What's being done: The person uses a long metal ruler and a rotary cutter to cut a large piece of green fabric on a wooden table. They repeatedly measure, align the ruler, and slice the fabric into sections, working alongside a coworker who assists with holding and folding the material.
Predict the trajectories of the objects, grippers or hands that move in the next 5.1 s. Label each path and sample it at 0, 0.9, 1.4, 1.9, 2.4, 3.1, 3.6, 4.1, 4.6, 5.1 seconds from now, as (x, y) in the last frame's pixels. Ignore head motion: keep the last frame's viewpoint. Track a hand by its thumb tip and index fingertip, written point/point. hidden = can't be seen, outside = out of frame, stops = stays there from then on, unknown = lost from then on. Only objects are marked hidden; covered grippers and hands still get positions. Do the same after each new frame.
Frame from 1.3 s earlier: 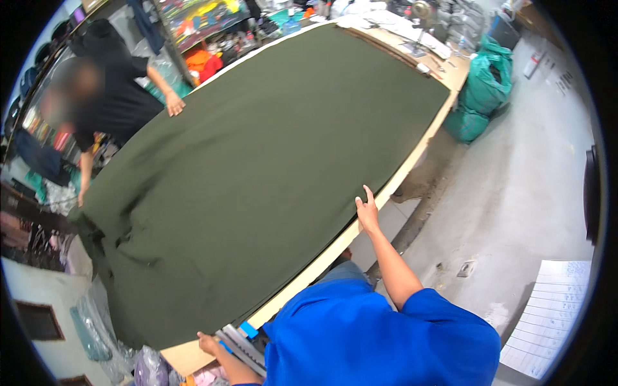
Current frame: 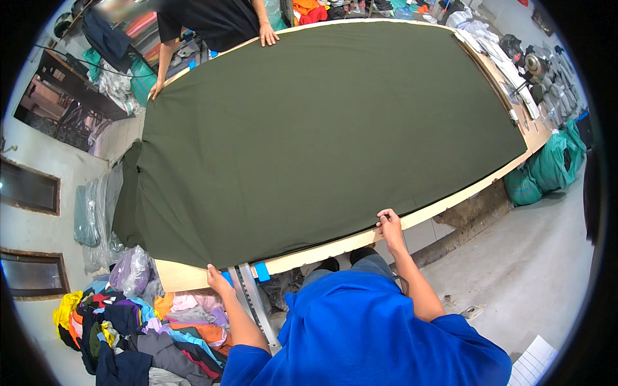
large dark green fabric: (309, 145) (333, 134) (347, 134) (347, 134) (347, 134) (347, 134) (347, 134) (272, 157) (257, 170) (262, 166)
left hand: (208, 265)/(218, 268) (211, 266)/(212, 268) (236, 256)/(222, 249) (277, 271)/(261, 265) (334, 263)/(312, 253) (364, 266)/(336, 245) (272, 259)/(272, 255) (220, 260)/(227, 270) (221, 262)/(228, 272) (218, 268)/(219, 270)
right hand: (382, 216)/(379, 214) (406, 236)/(406, 237) (398, 276)/(395, 278) (407, 236)/(404, 236) (428, 238)/(427, 240) (449, 201)/(435, 214) (439, 212)/(446, 224) (269, 204)/(257, 193) (267, 268)/(250, 253) (297, 283)/(279, 280)

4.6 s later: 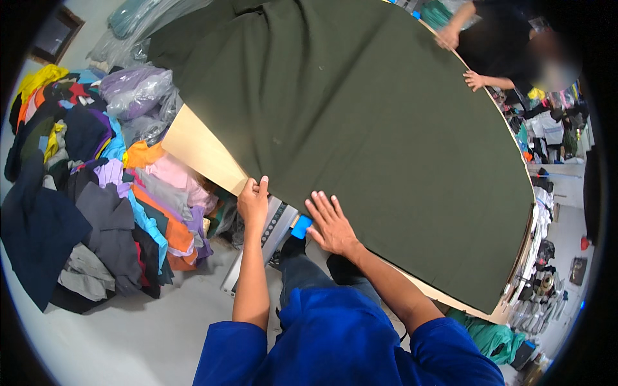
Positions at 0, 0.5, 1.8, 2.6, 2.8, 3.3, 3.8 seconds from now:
large dark green fabric: (372, 135) (386, 141) (434, 161) stops
left hand: (265, 178)/(260, 193) (260, 183)/(257, 185) (363, 242)/(351, 256) (345, 242)/(346, 250) (346, 242)/(347, 250) (345, 247)/(344, 254) (337, 222)/(341, 218)
right hand: (310, 228)/(309, 201) (322, 265)/(312, 251) (371, 300)/(367, 298) (374, 280)/(373, 277) stops

